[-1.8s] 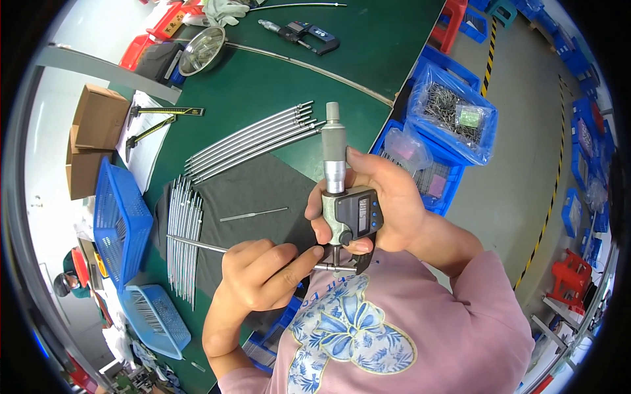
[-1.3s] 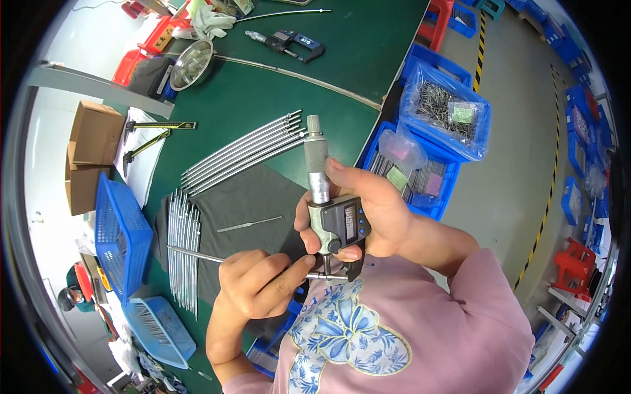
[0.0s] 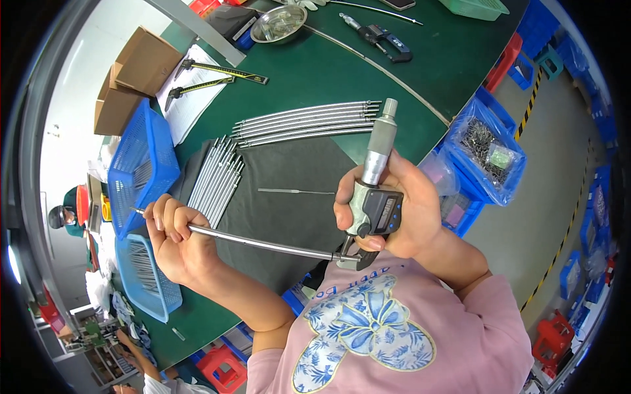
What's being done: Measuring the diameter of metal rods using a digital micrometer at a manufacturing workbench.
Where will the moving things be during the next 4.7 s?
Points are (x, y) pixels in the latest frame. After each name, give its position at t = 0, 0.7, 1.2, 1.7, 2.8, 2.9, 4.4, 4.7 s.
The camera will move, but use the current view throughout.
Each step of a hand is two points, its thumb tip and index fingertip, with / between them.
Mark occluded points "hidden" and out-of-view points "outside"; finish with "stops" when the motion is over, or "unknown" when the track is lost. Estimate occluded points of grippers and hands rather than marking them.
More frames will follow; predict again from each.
long steel rod: (246, 241) (248, 241) (249, 239) (262, 224) (275, 227) (276, 226) (279, 230) (276, 219)
left hand: (144, 211)/(146, 219) (150, 209)/(151, 212) (152, 207)/(152, 208) (218, 207)/(229, 188) (283, 236)/(281, 221) (283, 235)/(281, 221) (290, 240)/(284, 226) (280, 231)/(278, 218)

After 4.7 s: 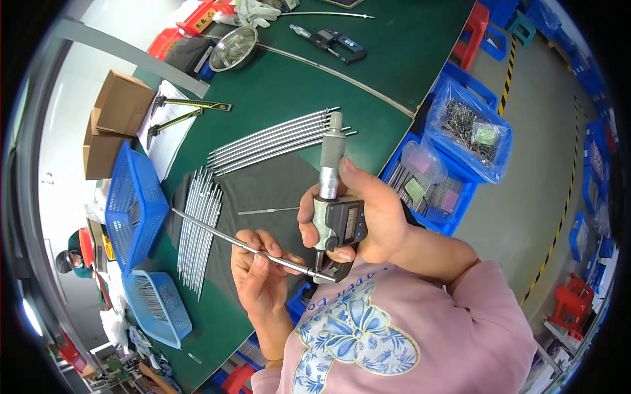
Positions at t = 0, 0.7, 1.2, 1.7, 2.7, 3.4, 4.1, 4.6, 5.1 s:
grey digital micrometer: (331, 204) (405, 176) (406, 179) (415, 178) (352, 189) (347, 202) (350, 205) (349, 206) (344, 208)
long steel rod: (250, 248) (141, 205) hidden hidden hidden hidden hidden hidden hidden
long steel rod: (279, 146) (279, 146) (279, 146) (284, 154) (235, 244) (240, 245) (244, 247) (249, 248) (250, 250)
left hand: (255, 260)/(253, 247) (126, 233)/(127, 230) (134, 235)/(131, 232) (276, 173)/(277, 165) (213, 243)/(210, 234) (225, 241)/(221, 234) stops
right hand: (348, 151)/(298, 215) (430, 140)/(390, 156) (435, 147)/(392, 161) (440, 159)/(400, 167) (372, 144)/(324, 188) (364, 150)/(316, 206) (369, 153)/(321, 210) (363, 152)/(320, 209) (365, 152)/(313, 212)

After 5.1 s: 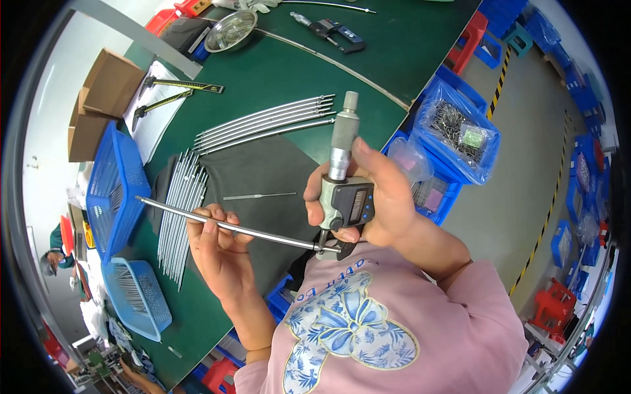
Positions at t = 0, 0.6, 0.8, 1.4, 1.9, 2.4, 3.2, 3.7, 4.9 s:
grey digital micrometer: (340, 185) (344, 183) (346, 184) (343, 186) (341, 188) (342, 188) (323, 199) (330, 207) (299, 107)
long steel rod: (237, 229) (236, 226) (236, 226) (236, 232) (239, 231) (240, 231) (251, 229) (226, 239) (242, 274)
left hand: (209, 223)/(207, 213) (211, 222)/(208, 213) (212, 222)/(210, 213) (207, 225)/(206, 214) (207, 224)/(207, 214) (206, 224)/(205, 213) (279, 245)/(268, 223) (276, 259)/(257, 237) (254, 324)/(266, 304)
right hand: (365, 129)/(307, 189) (363, 131)/(315, 189) (362, 131)/(319, 186) (365, 130)/(308, 192) (365, 131)/(310, 190) (359, 135)/(311, 194) (340, 145)/(293, 212) (350, 138)/(295, 218) (282, 123)/(279, 106)

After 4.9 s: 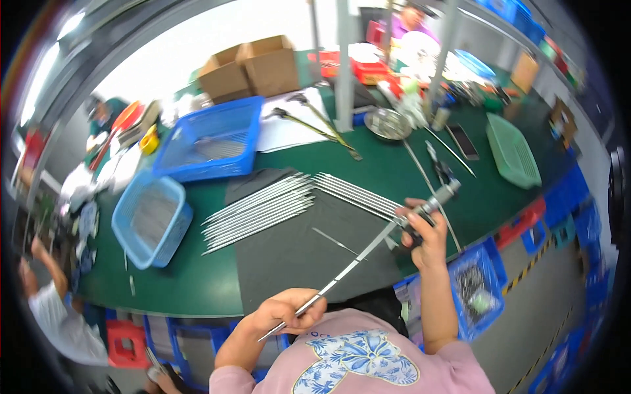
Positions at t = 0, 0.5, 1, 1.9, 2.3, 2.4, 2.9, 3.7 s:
grey digital micrometer: (422, 214) (428, 232) (404, 258) (401, 253) (404, 255) stops
long steel rod: (333, 282) (316, 224) (293, 257) (312, 255) (315, 256) (316, 257) (319, 258) (319, 261)
left hand: (295, 324)/(311, 317) (318, 248)/(332, 212) (327, 268)/(324, 260) (343, 274)/(335, 266) (346, 277)/(339, 267) (347, 277)/(340, 267) (348, 279)/(341, 268) (343, 281)/(334, 270)
right hand: (410, 216)/(410, 205) (420, 225)/(423, 212) (436, 228)/(388, 248) (420, 221)/(382, 247) (426, 224)/(385, 250) (428, 224)/(387, 252) (432, 228)/(391, 254) (425, 230)/(382, 254)

